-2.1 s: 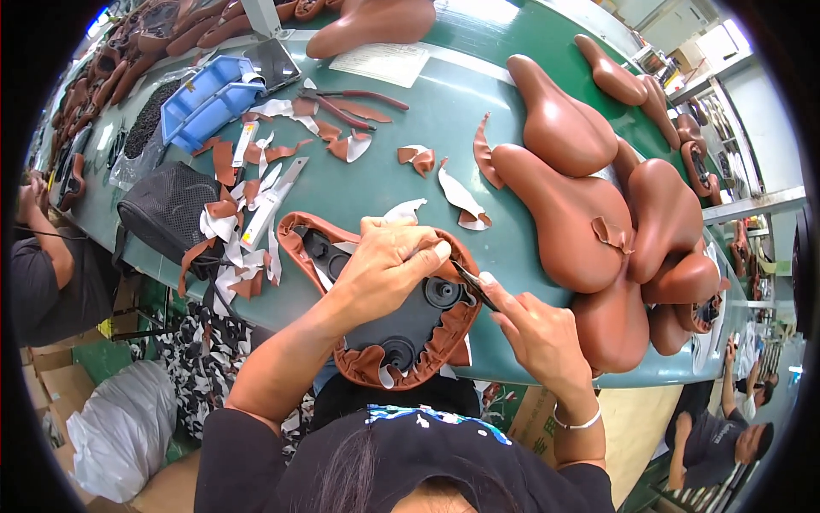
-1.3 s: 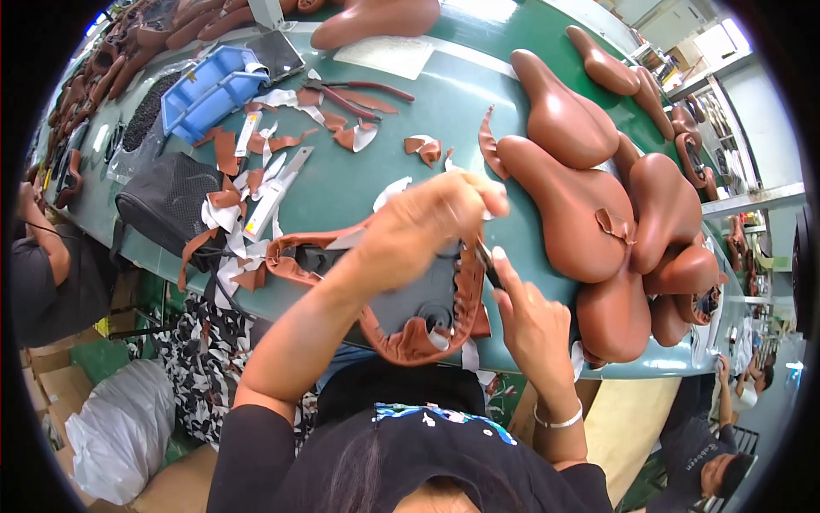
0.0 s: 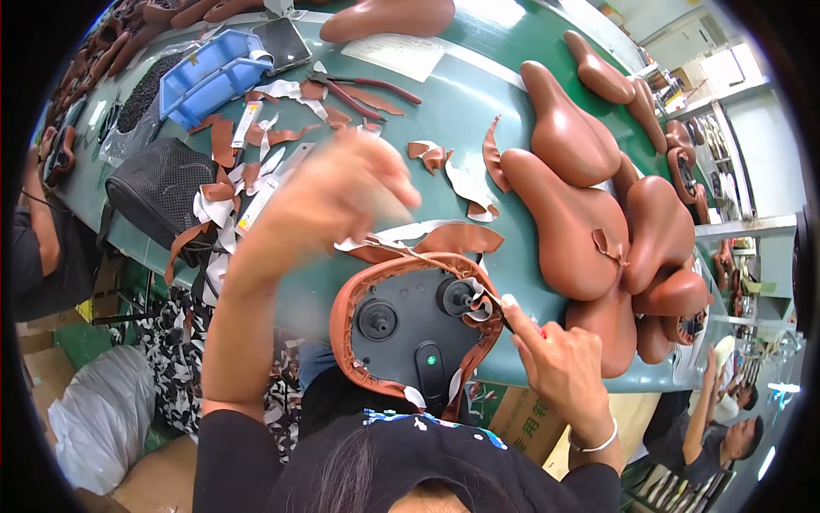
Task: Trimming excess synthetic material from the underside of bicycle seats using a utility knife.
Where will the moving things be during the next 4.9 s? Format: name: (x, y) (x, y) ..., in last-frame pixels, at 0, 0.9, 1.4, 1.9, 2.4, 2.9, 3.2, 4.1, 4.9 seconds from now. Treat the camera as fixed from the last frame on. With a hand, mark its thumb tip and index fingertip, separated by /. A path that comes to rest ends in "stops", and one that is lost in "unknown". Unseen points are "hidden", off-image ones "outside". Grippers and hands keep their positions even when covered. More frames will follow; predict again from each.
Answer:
red utility knife: (500, 310) (498, 324) (591, 281) (594, 82) (572, 41) (537, 289) (527, 270) (584, 233) (487, 337)
brown bicycle seat: (413, 331) (411, 325) (403, 294) outside stops
brown bicycle seat: (597, 71) (597, 71) (597, 71) (563, 37) (527, 29) (430, 225) (430, 234) (400, 307) (415, 314)
brown and white trim strip: (410, 253) (389, 197) hidden hidden hidden hidden hidden hidden hidden
left hand: (327, 185)/(339, 208) (220, 83)/(252, 114) (399, 218)/(386, 219) (432, 181)/(432, 169) (440, 130)/(445, 139) (441, 173)/(443, 150) (449, 174)/(438, 162) (354, 273)/(319, 240) (476, 251)/(467, 277)
right hand: (525, 342)/(508, 306) (518, 369)/(511, 334) (570, 297)/(590, 273) (590, 108)/(595, 108) (562, 45)/(558, 38) (510, 310)/(522, 276) (538, 298)/(519, 261) (552, 246)/(573, 218) (496, 364)/(498, 329)

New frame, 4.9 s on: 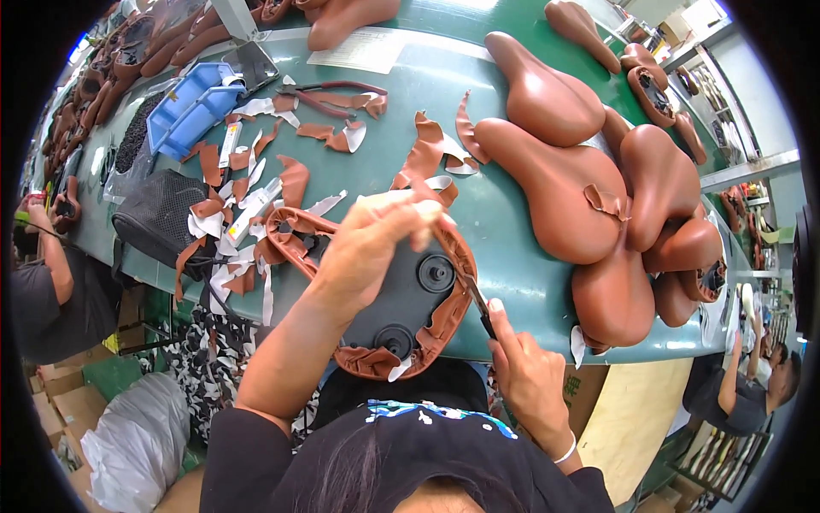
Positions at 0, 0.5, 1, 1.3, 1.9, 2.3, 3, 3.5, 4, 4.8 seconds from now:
red utility knife: (484, 312) (490, 285) (476, 295) (492, 229) (526, 289) (514, 335) (634, 60) (574, 31) (545, 39) (514, 241)
brown bicycle seat: (391, 292) (387, 280) (392, 245) (433, 303) (430, 321) (432, 306) outside stops
brown bicycle seat: (580, 32) (580, 32) (580, 32) (580, 32) (580, 32) (580, 32) (580, 32) outside (450, 11) (397, 226)
brown and white trim strip: (438, 224) (390, 174) (424, 202) (391, 222) (486, 278) (177, 138) hidden hidden hidden hidden
bunch of brown and white scraps: hidden hidden hidden (391, 158) (391, 158) (391, 158) (462, 268) (473, 312) stops
left hand: (445, 220)/(442, 248) (400, 166)/(402, 188) (402, 138)/(399, 155) (354, 201)/(390, 229) (485, 274)/(477, 262) (235, 120)/(250, 112) (464, 217)/(464, 224) (421, 124)/(414, 136) (441, 117)/(409, 75) (385, 165)/(381, 168)
right hand: (499, 340)/(493, 301) (496, 314)/(498, 268) (495, 320)/(494, 274) (523, 234)/(486, 216) (537, 312)/(523, 273) (509, 371)/(518, 327) (627, 63)/(633, 65) (564, 14)/(564, 17) (532, 46)/(521, 44) (526, 268)/(504, 232)

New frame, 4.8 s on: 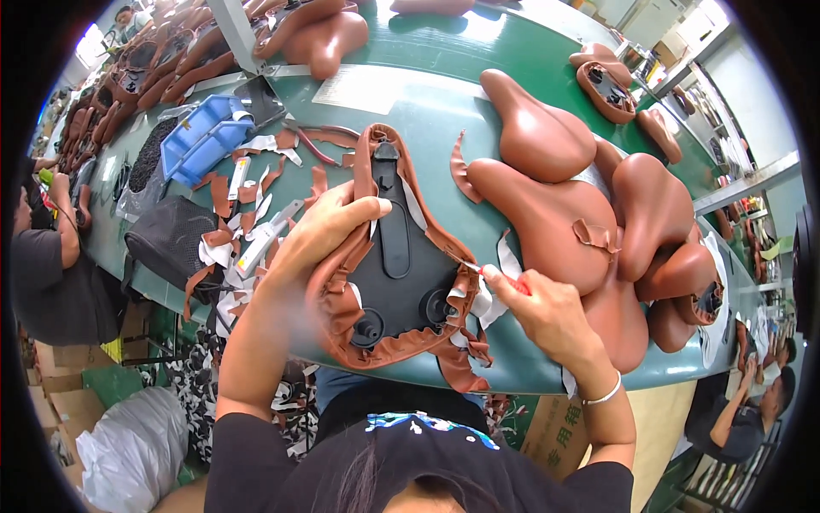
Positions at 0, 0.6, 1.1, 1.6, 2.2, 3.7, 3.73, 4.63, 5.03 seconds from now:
red utility knife: (502, 278) (491, 279) (498, 255) (492, 325) (505, 276) (549, 330) (553, 321) (571, 77) (532, 207)
brown bicycle seat: (391, 263) (370, 310) (398, 314) (407, 295) (402, 266) (407, 328) (399, 325) (409, 5) (409, 5)
brown bicycle seat: (605, 92) (605, 92) (605, 92) (605, 92) (605, 92) (605, 92) (605, 92) (549, 57) (425, 197)
brown and white trim strip: hidden hidden (462, 278) (419, 238) (429, 222) hidden hidden hidden hidden
left hand: (379, 207)/(377, 208) (341, 289)/(331, 277) (462, 282)/(450, 274) (400, 212)/(400, 231) (373, 163)/(396, 181) (400, 231)/(390, 219) (398, 241)/(392, 232) (440, 179)/(434, 179) (408, 148)/(405, 117)
right hand: (514, 304)/(491, 270) (470, 312)/(501, 261) (487, 284)/(505, 236) (502, 354)/(500, 311) (524, 300)/(506, 267) (538, 351)/(547, 322) (547, 334)/(556, 308) (559, 70)/(566, 75) (514, 223)/(518, 192)

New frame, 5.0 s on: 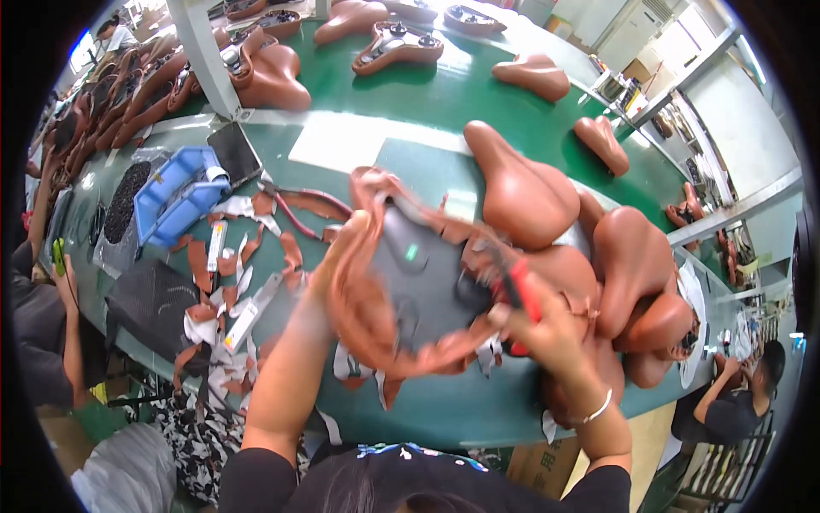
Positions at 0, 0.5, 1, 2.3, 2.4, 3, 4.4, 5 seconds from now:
red utility knife: (516, 292) (495, 348) (507, 400) (524, 358) (509, 361) (449, 394) (495, 305) (459, 55)
brown bicycle seat: (410, 282) (395, 333) (380, 374) (381, 367) (372, 348) (373, 373) (367, 61) (367, 61)
brown bicycle seat: (533, 74) (533, 74) (533, 74) (533, 74) (533, 74) (533, 74) (533, 74) (493, 48)
left hand: (395, 242)/(390, 197) (400, 291)/(395, 275) (348, 340)/(341, 330) (364, 345)/(357, 313) (346, 352)/(354, 299) (355, 393)/(321, 338) (390, 146)/(393, 143) (442, 227)/(442, 231)
right hand: (498, 310)/(502, 275) (505, 370)/(482, 345) (485, 416)/(508, 381) (516, 373)/(537, 337) (498, 385)/(515, 349) (450, 417)/(457, 381) (488, 341)/(485, 303) (458, 42)/(462, 42)

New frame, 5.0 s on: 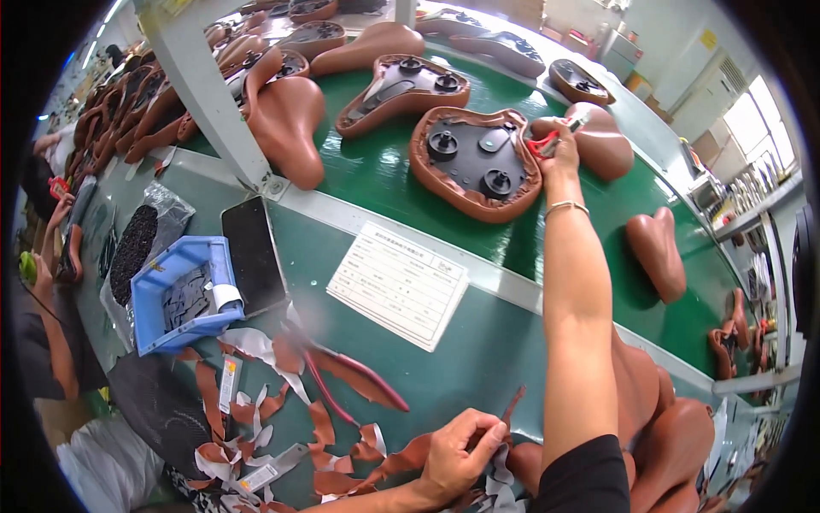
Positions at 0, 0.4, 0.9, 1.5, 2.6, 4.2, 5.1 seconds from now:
red utility knife: (553, 139) (657, 247) outside outside outside outside outside
brown bicycle seat: (596, 139) (591, 208) outside outside outside outside outside
brown and white trim strip: hidden hidden hidden hidden outside outside (358, 490)
left hand: (501, 426)/(500, 425) (498, 405)/(474, 380) (375, 486)/(377, 449) outside/(383, 480) outside outside outside/(404, 502)
right hand: (556, 121)/(559, 120) (660, 233)/(638, 208) outside outside outside outside outside

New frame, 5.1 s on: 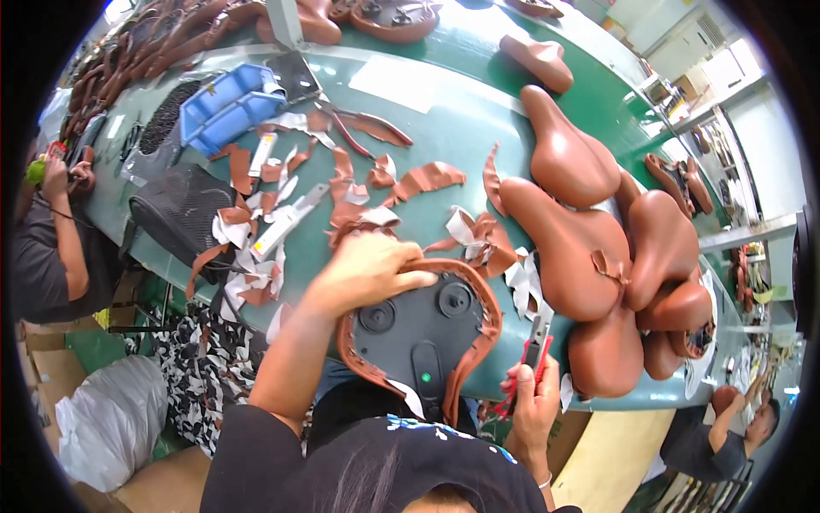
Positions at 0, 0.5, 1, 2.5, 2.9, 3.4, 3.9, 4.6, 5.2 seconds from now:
red utility knife: (533, 355) (607, 303) (526, 77) (499, 289) (515, 343) (522, 265) (486, 308) (496, 278) (508, 319)
brown bicycle seat: (420, 333) (457, 71) stops
brown bicycle seat: (538, 60) (538, 60) (538, 60) (416, 257) (387, 292) (406, 308) (407, 308) (400, 261) (409, 312)
brown and white trim strip: hidden hidden hidden hidden hidden hidden (437, 224) (438, 219) (408, 255)
bunch of brown and white scraps: (484, 244) (457, 286) (466, 360) (466, 360) (466, 360) (466, 360) (466, 360) (466, 360) hidden
left hand: (425, 272)/(410, 252) (494, 326)/(498, 298) (462, 196)/(453, 206) (415, 211)/(402, 203) (360, 251)/(352, 243) (422, 287)/(416, 241) (448, 239)/(450, 250) (413, 168)/(415, 182) (317, 196)/(342, 208)
right hand: (522, 367)/(527, 354) (608, 304)/(611, 288) (540, 112)/(543, 106) (517, 325)/(499, 286) (500, 360)/(520, 318) (499, 292)/(524, 249) (496, 340)/(498, 297) (511, 307)/(502, 266) (541, 344)/(521, 311)

